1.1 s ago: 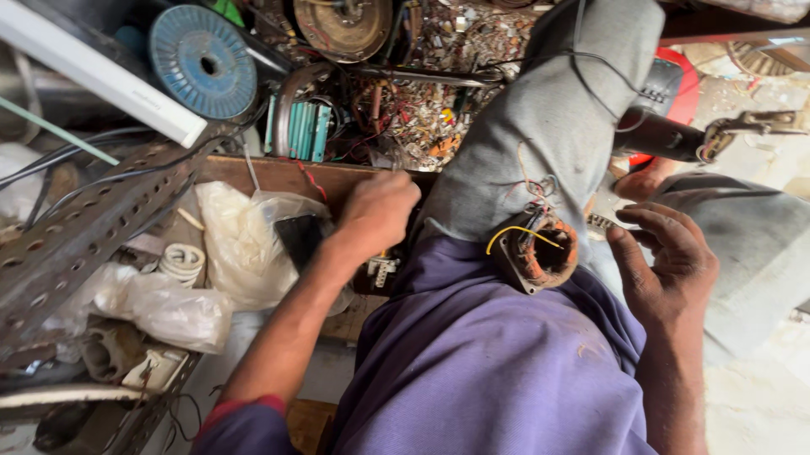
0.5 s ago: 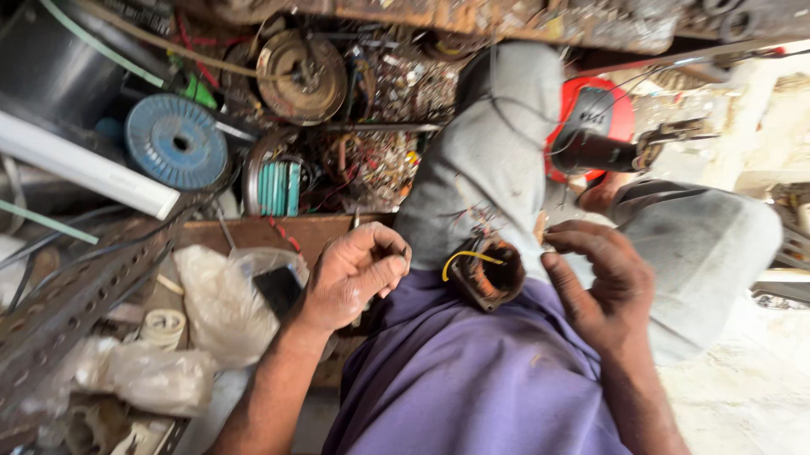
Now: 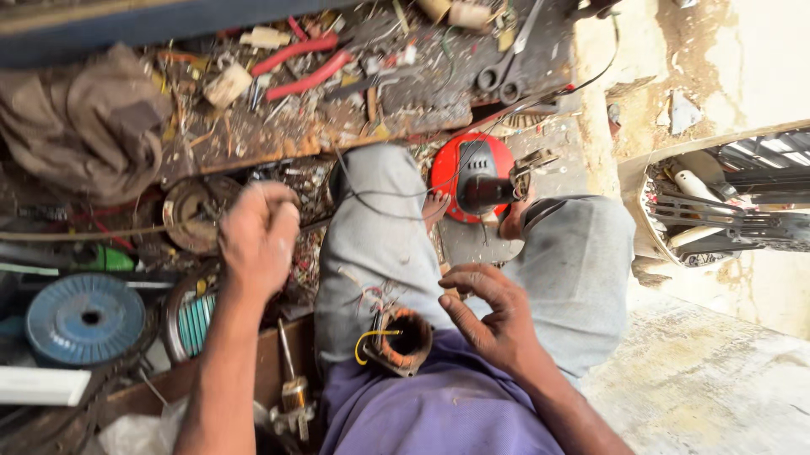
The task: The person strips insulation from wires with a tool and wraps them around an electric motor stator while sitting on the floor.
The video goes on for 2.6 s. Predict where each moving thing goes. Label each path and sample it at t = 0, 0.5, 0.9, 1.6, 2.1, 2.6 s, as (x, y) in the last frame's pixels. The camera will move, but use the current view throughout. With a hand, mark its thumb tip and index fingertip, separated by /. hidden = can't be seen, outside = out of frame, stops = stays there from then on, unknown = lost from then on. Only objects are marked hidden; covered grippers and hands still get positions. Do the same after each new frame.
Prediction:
small metal clip: (299, 268) (272, 164) (240, 39) hidden hidden hidden
small flat dark blade: hidden hidden hidden hidden outside (404, 195)
left hand: (288, 206)/(290, 199) (218, 122)/(171, 79) (262, 42)/(246, 13) unknown
right hand: (443, 299)/(445, 284) (454, 300)/(453, 285) (453, 302)/(456, 285) (467, 303)/(470, 291) (462, 236)/(483, 187) (421, 178)/(410, 176)

